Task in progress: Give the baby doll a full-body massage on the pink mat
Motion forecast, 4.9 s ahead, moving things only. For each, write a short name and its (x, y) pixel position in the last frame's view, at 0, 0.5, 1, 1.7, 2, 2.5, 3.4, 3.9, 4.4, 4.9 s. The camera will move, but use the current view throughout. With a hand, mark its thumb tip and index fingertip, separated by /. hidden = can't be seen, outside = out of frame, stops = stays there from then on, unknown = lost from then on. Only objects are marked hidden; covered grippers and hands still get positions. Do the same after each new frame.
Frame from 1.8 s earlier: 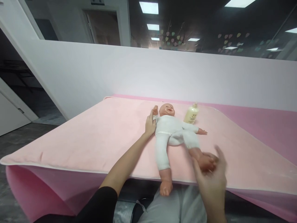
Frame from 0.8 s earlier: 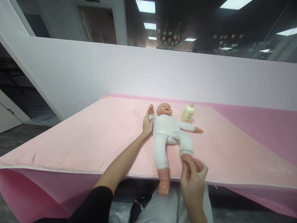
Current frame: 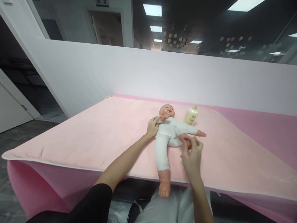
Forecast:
left hand: (158, 123)/(162, 116) (154, 121)/(155, 115) (154, 119)/(149, 112) (158, 120)/(152, 112) (160, 123)/(160, 114) (152, 116)/(147, 112) (158, 121)/(156, 113) (150, 117)/(147, 113) (161, 124)/(162, 117) (147, 118)/(146, 117)
right hand: (185, 143)/(184, 138) (189, 152)/(188, 146) (187, 180)/(188, 176) (191, 173)/(192, 167) (185, 140)/(182, 135) (196, 170)/(196, 163) (187, 152)/(186, 148) (197, 188)/(196, 183) (178, 145)/(177, 143) (201, 183)/(203, 170)

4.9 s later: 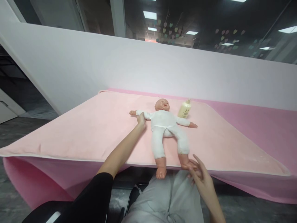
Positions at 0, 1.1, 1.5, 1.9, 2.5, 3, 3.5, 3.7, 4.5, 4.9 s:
left hand: (143, 113)/(142, 111) (132, 110)/(127, 108) (136, 111)/(134, 109) (135, 110)/(135, 111) (129, 110)/(131, 109) (136, 110)/(134, 110) (138, 111)/(134, 110) (139, 111)/(134, 110) (139, 110)/(136, 112) (138, 110)/(135, 112)

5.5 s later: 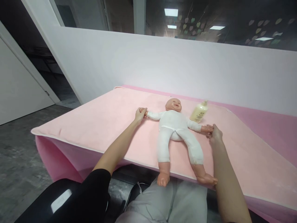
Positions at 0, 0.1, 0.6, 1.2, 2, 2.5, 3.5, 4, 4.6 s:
left hand: (146, 108)/(145, 109) (147, 109)/(145, 109) (146, 108)/(143, 105) (147, 109)/(144, 102) (149, 110)/(146, 103) stops

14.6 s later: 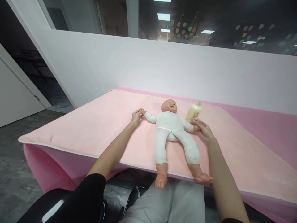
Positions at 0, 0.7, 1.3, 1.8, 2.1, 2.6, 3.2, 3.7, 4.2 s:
right hand: (195, 122)/(194, 120) (204, 119)/(197, 119) (204, 121)/(199, 121) (206, 122)/(201, 123) (207, 122)/(202, 124) (198, 121)/(198, 120) (201, 119)/(200, 120) stops

